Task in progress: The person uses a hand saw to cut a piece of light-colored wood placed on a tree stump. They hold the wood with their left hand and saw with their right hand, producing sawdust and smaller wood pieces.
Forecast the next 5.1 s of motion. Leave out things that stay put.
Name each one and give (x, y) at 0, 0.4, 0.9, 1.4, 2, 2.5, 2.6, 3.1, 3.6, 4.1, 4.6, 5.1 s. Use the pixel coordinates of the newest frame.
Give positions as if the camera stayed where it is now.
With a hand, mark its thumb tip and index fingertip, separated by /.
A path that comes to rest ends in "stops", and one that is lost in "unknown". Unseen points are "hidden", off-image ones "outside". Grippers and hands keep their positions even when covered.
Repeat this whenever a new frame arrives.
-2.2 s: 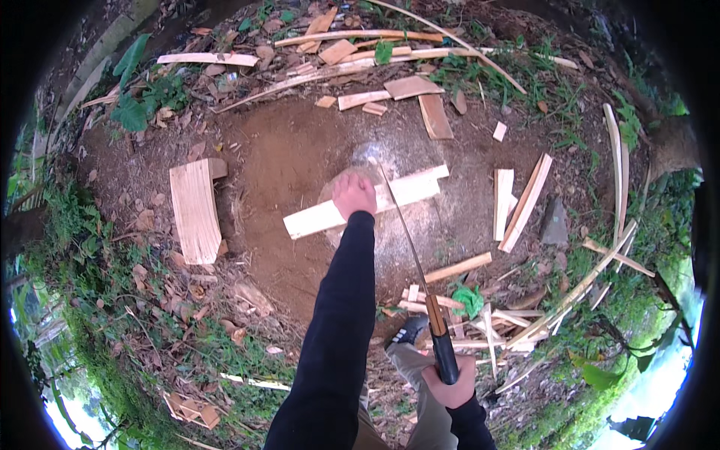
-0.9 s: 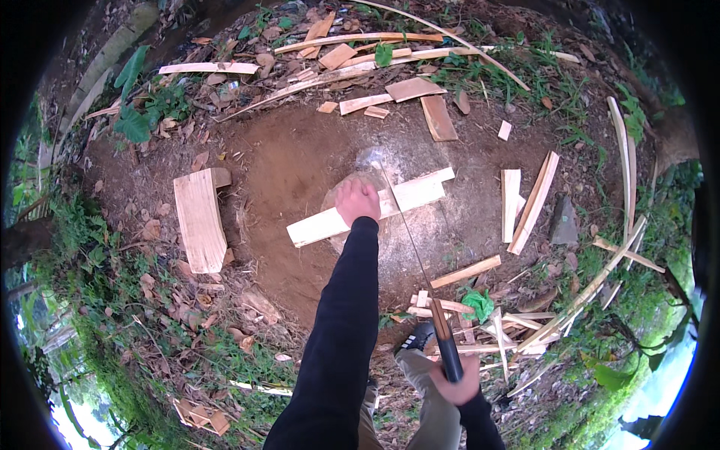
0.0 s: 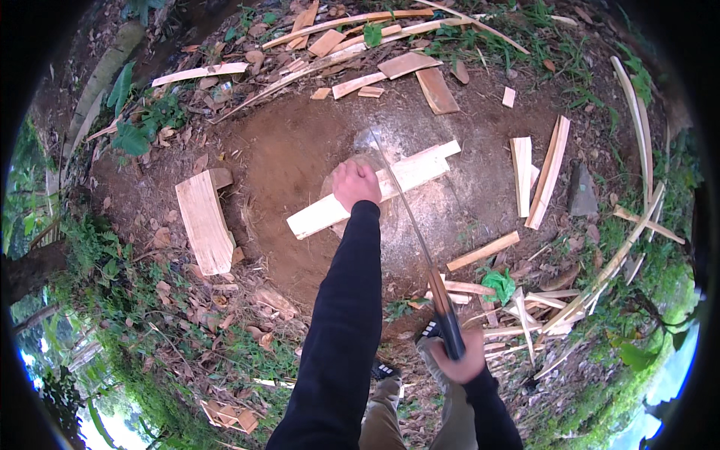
hand saw with orange and black handle: (429, 261) (413, 221) (414, 231) (433, 263) (433, 266) (435, 257) (409, 186) (411, 189) (407, 191) (423, 221) (434, 251) (442, 264)
right hand: (433, 346)/(448, 350) (421, 301)/(435, 306) (418, 312)/(433, 319) (437, 347)/(451, 356) (435, 356)/(444, 353) (441, 335)/(447, 340) (417, 249)/(432, 258) (423, 267)/(433, 275) (423, 271)/(435, 277) (435, 299)/(439, 304) (442, 339)/(452, 341) (451, 353)/(462, 360)

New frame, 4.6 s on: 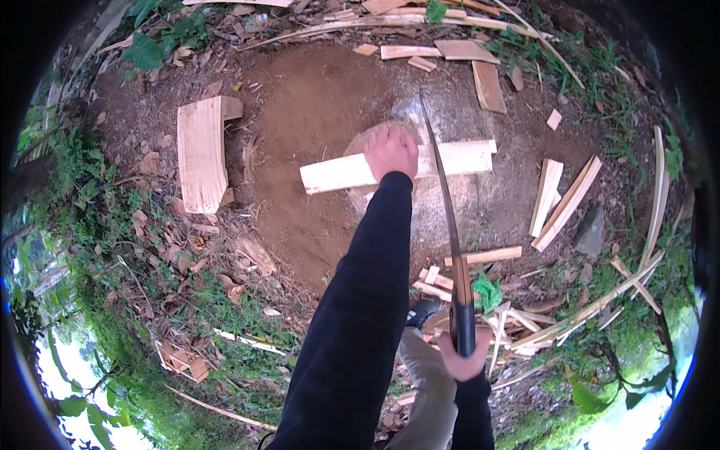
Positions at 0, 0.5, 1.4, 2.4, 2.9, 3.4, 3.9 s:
hand saw with orange and black handle: (454, 242) (461, 259) (455, 265) (456, 250) (451, 207) (448, 195) (452, 246)
right hand: (441, 337)/(452, 340) (448, 354)/(459, 363) (442, 360)/(445, 361) (440, 350)/(446, 356) (437, 287)/(444, 292) (436, 274)/(446, 282) (434, 350)/(442, 349)

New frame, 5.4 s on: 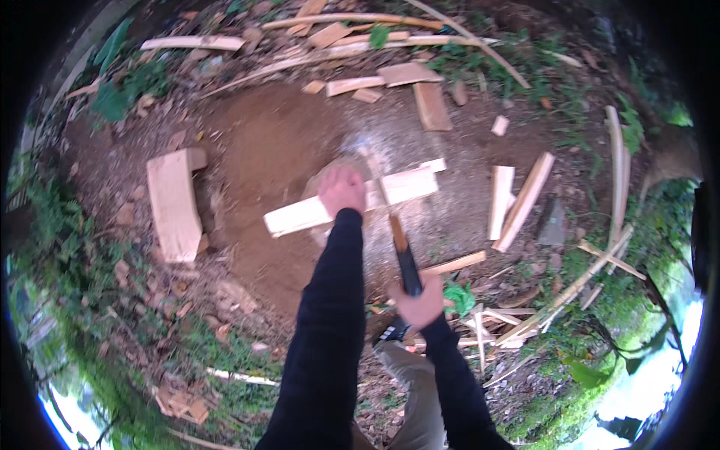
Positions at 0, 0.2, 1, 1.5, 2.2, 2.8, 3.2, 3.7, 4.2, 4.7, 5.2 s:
hand saw with orange and black handle: (391, 214) (405, 263) (405, 271) (397, 245) (403, 274) (390, 219) (402, 257) (412, 233) (404, 219) (403, 248) (402, 260)
light-colored wooden plank: (351, 202) (354, 202) (350, 203) (354, 201) (349, 202) (351, 201) (352, 198) (343, 182) (352, 197) (349, 198) (351, 220)
left hand: (352, 175)/(349, 175) (353, 175)/(349, 180) (346, 175)/(343, 185) (348, 176)/(347, 185) (347, 177)/(345, 186) (351, 172)/(348, 183) (346, 171)/(342, 182) (338, 159)/(331, 170) (346, 166)/(342, 176) (369, 184)/(358, 178) (384, 222)/(369, 200)
right hand: (392, 289)/(403, 293) (402, 344)/(409, 328) (401, 371)/(407, 349) (389, 329)/(397, 314) (405, 370)/(408, 350) (388, 303)/(402, 309) (397, 339)/(404, 335) (389, 291)/(408, 284) (390, 285)/(402, 290) (401, 299)/(408, 304) (401, 318)/(407, 319)

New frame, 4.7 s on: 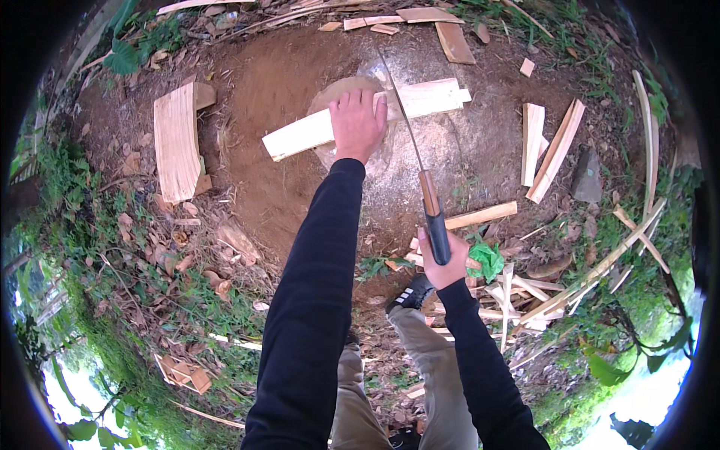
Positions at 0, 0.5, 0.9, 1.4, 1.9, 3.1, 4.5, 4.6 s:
hand saw with orange and black handle: (422, 169) (420, 182) (413, 167) (410, 169) (423, 165) (420, 149) (441, 180) (447, 183)
light-colored wooden plank: (360, 116) (361, 136) (358, 126) (363, 138) (364, 135) (367, 122) (375, 128) (376, 128)
left hand: (383, 99)/(371, 96) (400, 140)/(382, 113) (383, 128)/(373, 105) (375, 146)/(369, 126) (383, 141)/(384, 118) (379, 100)/(370, 101) (385, 109)/(377, 111) (385, 110)/(377, 111)
right hand: (420, 232)/(427, 240) (418, 257)/(426, 261) (409, 242)/(423, 249) (404, 256)/(412, 258) (424, 250)/(435, 264) (417, 226)/(422, 225) (441, 281)/(453, 283) (441, 284)/(453, 288)

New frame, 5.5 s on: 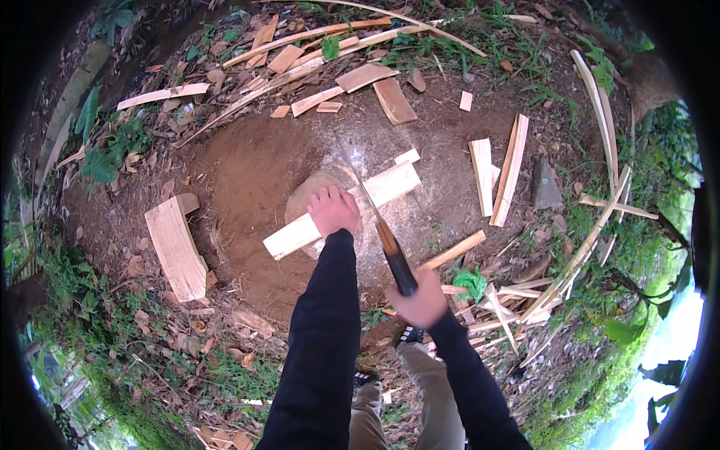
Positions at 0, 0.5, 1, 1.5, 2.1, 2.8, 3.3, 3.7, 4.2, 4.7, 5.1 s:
hand saw with orange and black handle: (378, 219) (385, 230) (385, 234) (410, 274) (377, 204) (411, 266) (379, 217) (381, 219) (390, 240) (417, 272) (461, 288)
light-colored wooden plank: (342, 210) (343, 214) (339, 212) (341, 213) (346, 210) (344, 210) (344, 210) (344, 210) (341, 212) (314, 222) (319, 222)
right hand: (398, 304)/(412, 309) (403, 306)/(416, 307) (399, 305)/(410, 299) (428, 350)/(431, 346) (393, 279)/(402, 274) (420, 332)/(433, 334) (392, 300)/(408, 299) (397, 299)/(412, 302) (405, 316)/(418, 318) (436, 349)/(447, 351) (458, 376)/(466, 375)

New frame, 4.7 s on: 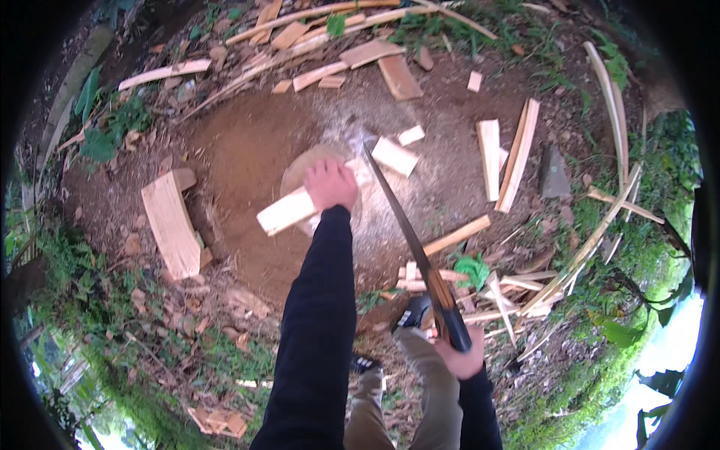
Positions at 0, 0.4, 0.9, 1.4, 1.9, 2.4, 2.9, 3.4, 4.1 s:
hand saw with orange and black handle: (419, 252) (464, 274) (487, 167) (453, 142) (452, 149) stops
left hand: (343, 167)/(336, 168) (341, 168)/(335, 170) (338, 173)/(330, 174) (373, 188)/(349, 168) (357, 219)/(333, 148) unknown
right hand: (435, 338)/(446, 340) (455, 369)/(464, 368) (475, 250)/(484, 249) (445, 237)/(448, 215) (358, 329)/(392, 283) unknown

